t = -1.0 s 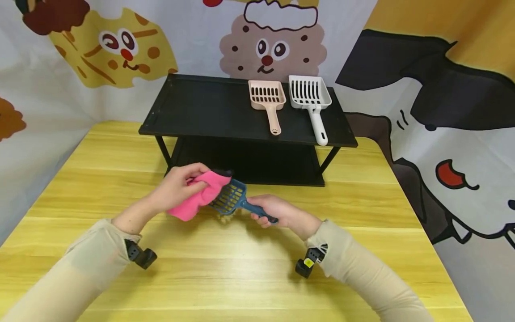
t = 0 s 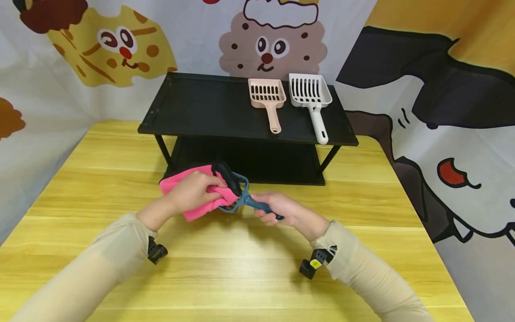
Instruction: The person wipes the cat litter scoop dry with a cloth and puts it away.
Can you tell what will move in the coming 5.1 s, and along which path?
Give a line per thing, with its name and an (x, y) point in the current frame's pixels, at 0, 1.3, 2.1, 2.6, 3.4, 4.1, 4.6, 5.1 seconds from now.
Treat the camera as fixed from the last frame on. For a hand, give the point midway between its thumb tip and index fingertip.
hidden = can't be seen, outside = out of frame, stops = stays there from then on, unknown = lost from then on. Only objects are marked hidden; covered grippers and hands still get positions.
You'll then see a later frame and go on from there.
blue cat litter scoop: (237, 196) (236, 202) (237, 197) (248, 191) (249, 185) (256, 174) (246, 197) (243, 198)
pink cloth: (200, 191) (207, 199) (202, 191) (185, 189) (205, 198) (197, 185) (199, 181) (207, 183)
left hand: (226, 196) (238, 187) (224, 172) (205, 167) (222, 178) (209, 162) (210, 157) (225, 167)
right hand: (253, 201) (251, 207) (252, 203) (267, 203) (259, 200) (269, 189) (270, 204) (268, 204)

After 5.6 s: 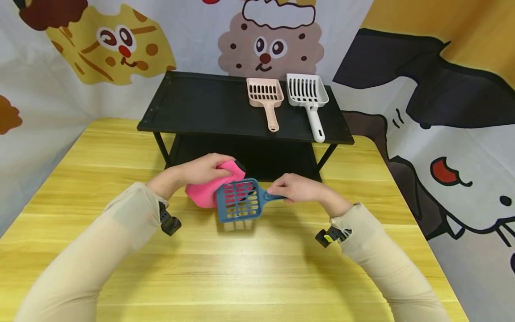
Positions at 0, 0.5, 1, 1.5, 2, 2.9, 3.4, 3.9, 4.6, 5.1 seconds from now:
blue cat litter scoop: (245, 199) (252, 195) (243, 195) (248, 193) (256, 185) (240, 142) (230, 121) (229, 120) (223, 109) (222, 109)
pink cloth: (212, 183) (211, 181) (222, 182) (220, 188) (214, 188) (188, 183) (183, 181) stops
left hand: (235, 175) (226, 164) (241, 166) (238, 171) (230, 167) (188, 164) (181, 162) (172, 159) stops
right hand: (272, 196) (281, 196) (271, 193) (274, 190) (283, 185) (271, 158) (248, 139) (249, 144) (234, 132) (233, 141)

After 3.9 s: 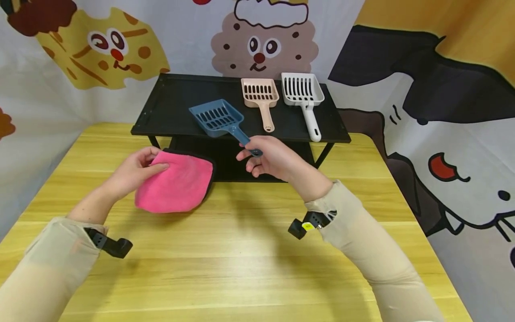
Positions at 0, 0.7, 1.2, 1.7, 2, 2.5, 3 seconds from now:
blue cat litter scoop: (222, 122) (216, 111) (215, 111) (214, 102) (213, 99) (213, 95) (213, 95)
pink cloth: (175, 182) (174, 184) (174, 184) (174, 186) (174, 187) (173, 186) (140, 182)
left hand: (167, 162) (168, 163) (167, 163) (168, 165) (167, 166) (165, 165) (123, 163)
right hand: (244, 145) (229, 133) (228, 143) (226, 131) (222, 130) (223, 124) (248, 160)

